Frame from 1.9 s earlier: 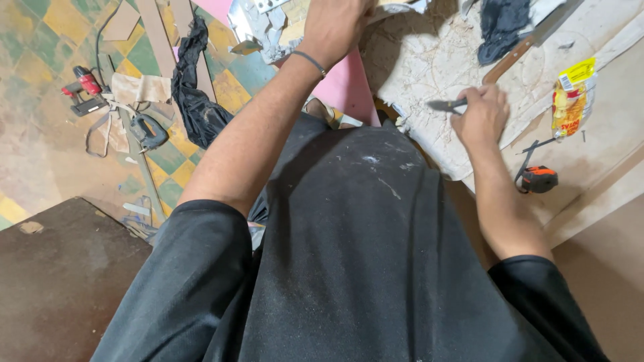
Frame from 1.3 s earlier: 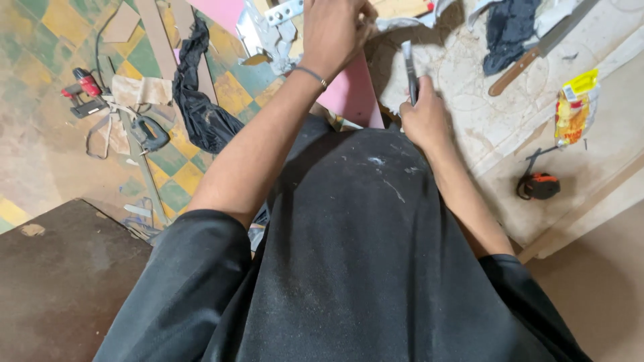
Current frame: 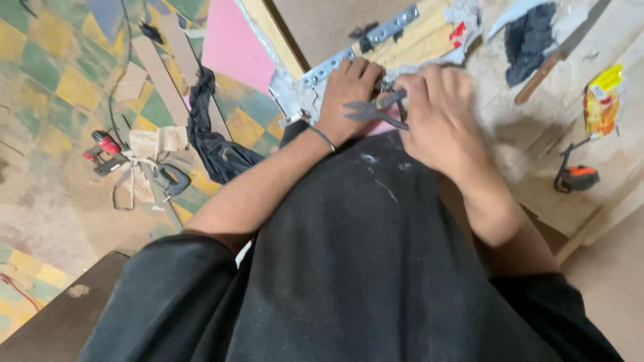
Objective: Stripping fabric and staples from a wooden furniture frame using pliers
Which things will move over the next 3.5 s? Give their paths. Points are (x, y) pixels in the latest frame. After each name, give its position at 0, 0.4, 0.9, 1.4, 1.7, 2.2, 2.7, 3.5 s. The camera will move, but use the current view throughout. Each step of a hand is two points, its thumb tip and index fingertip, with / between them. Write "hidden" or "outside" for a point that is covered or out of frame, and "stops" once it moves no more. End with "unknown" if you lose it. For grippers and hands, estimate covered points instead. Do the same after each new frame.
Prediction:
dark metal pliers: (376, 110) (414, 86) (421, 78) (389, 170) (423, 96) (417, 95) (419, 104) (435, 132)
left hand: (385, 99)/(378, 83) (373, 106)/(366, 87) (377, 105)/(367, 91) (386, 107)/(381, 85) (388, 99)/(384, 89) (386, 100)/(379, 85) (382, 96)/(381, 76) (406, 82)/(404, 59)
right hand: (415, 107)/(405, 89) (443, 81)/(440, 71) (447, 82)/(456, 73) (409, 143)/(394, 129) (441, 111)/(447, 84) (427, 101)/(440, 96) (413, 120)/(418, 129) (481, 122)/(506, 122)

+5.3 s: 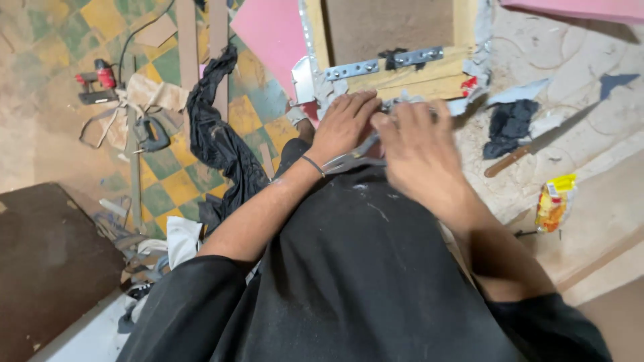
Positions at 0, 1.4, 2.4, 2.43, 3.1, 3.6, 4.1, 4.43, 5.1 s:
dark metal pliers: (354, 159) (405, 153) (438, 155) (439, 155) (415, 121) (391, 139) (407, 123) (405, 116) (379, 136)
left hand: (379, 133)/(378, 96) (392, 114)/(394, 93) (411, 85)/(409, 83) (396, 76)/(398, 69) (374, 114)/(369, 99) (404, 115)/(404, 98) (391, 109)/(396, 87) (384, 109)/(394, 77) (396, 110)/(400, 95)
right hand: (392, 155)/(381, 122) (397, 164)/(396, 145) (434, 175)/(439, 147) (435, 175)/(441, 148) (422, 133)/(434, 125) (404, 155)/(408, 121) (413, 149)/(430, 131) (408, 136)/(425, 127) (393, 149)/(380, 147)

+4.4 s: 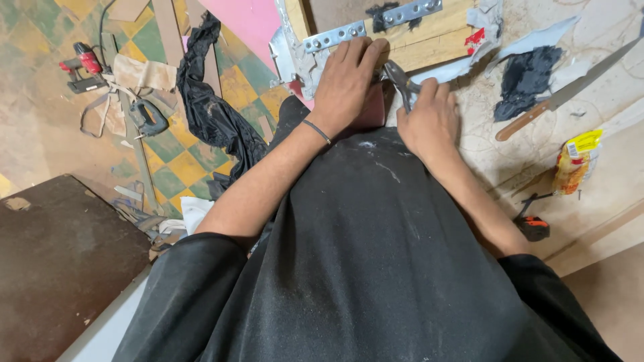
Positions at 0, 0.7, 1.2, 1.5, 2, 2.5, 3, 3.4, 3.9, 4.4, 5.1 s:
dark metal pliers: (401, 83) (369, 114) (484, 95) (467, 94) (400, 83) (339, 135) (408, 83) (415, 79) (426, 73) (409, 79) (415, 95)
left hand: (375, 80)/(382, 41) (388, 81)/(392, 62) (385, 74)/(393, 66) (386, 70)/(391, 69) (376, 84)/(382, 53) (389, 94)/(380, 52) (368, 81)/(375, 56) (373, 91)/(377, 64) (363, 74)/(367, 58) (365, 78)/(371, 55) (373, 75)/(377, 36)
right hand: (406, 106)/(425, 94) (386, 128)/(371, 126) (497, 95)/(478, 81) (495, 106)/(447, 112) (400, 114)/(421, 93) (373, 125)/(371, 94) (425, 101)/(438, 71) unknown

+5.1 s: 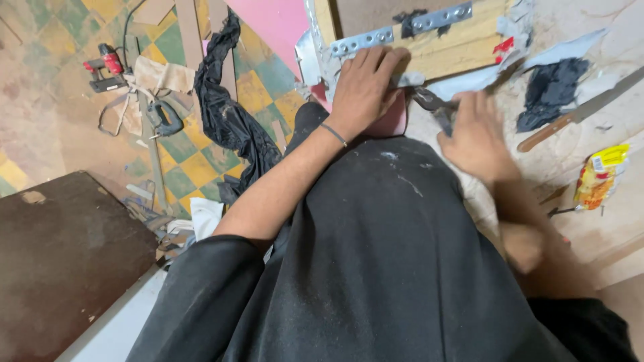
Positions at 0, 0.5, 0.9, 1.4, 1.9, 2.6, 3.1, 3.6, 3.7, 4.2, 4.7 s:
dark metal pliers: (436, 107) (416, 107) (427, 132) (359, 90) (405, 112) (350, 97) (403, 107) (454, 144) (363, 92) (402, 114) (394, 98)
left hand: (395, 86)/(403, 49) (392, 87)/(406, 51) (383, 95)/(407, 53) (372, 107)/(398, 76) (351, 96)/(368, 82) (355, 90)/(365, 82) (352, 85)/(359, 80) (355, 86)/(358, 84) (353, 88)/(361, 79) (355, 84)/(361, 81) (354, 87)/(359, 85)
right hand: (445, 133)/(457, 99) (410, 141)/(440, 122) (407, 147)/(424, 147) (358, 121)/(392, 88) (388, 146)/(418, 126) (375, 126)/(391, 92) (388, 127)/(416, 122) (410, 127)/(417, 121) (368, 113)/(383, 88) (380, 145)/(404, 131) (368, 120)/(396, 122)

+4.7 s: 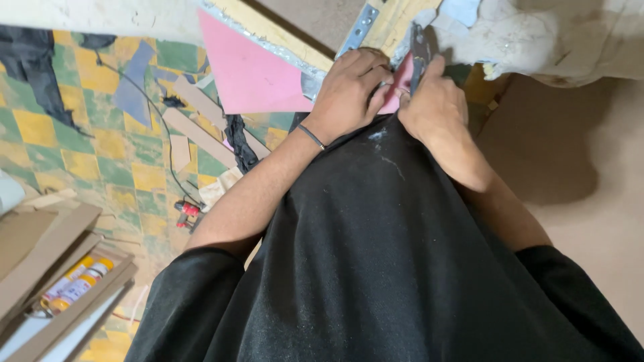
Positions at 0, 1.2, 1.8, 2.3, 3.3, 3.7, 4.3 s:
dark metal pliers: (419, 55) (424, 69) (421, 67) (508, 202) (452, 53) (440, 31) (463, 18)
left hand: (386, 88)/(389, 82) (391, 44)/(391, 22) (420, 11)/(414, 8) (415, 32)/(410, 10) (380, 70)/(366, 75) (397, 90)/(376, 86) (396, 79)/(383, 84)
right hand: (412, 94)/(438, 71) (418, 104)/(440, 85) (417, 97)/(434, 88) (535, 206)/(530, 193) (479, 71)/(473, 30) (468, 6)/outside (461, 52)/(472, 47)

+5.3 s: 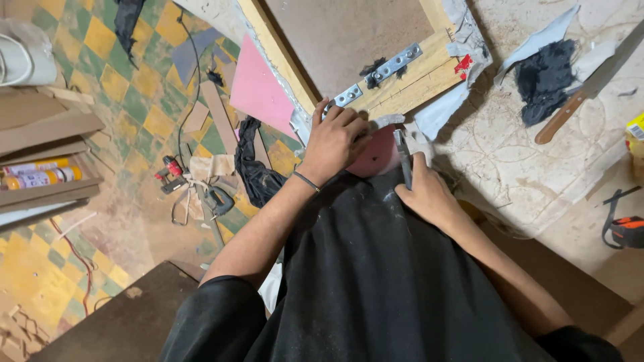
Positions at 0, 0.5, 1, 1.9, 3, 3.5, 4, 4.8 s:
dark metal pliers: (404, 159) (379, 147) (393, 263) (362, 206) (419, 215) (372, 147) (375, 146) (375, 168)
left hand: (370, 140)/(364, 128) (339, 135)/(336, 113) (325, 138)/(329, 126) (334, 144)/(333, 138) (330, 135)/(333, 132) (330, 135)/(333, 131) (330, 134)/(332, 131) (366, 119)/(364, 119)
right hand: (404, 185)/(411, 162) (367, 172)/(387, 164) (388, 282)/(408, 268) (348, 211)/(357, 216) (395, 225)/(402, 228) (362, 174)/(388, 164) (361, 170)/(392, 163) (366, 193)/(388, 176)

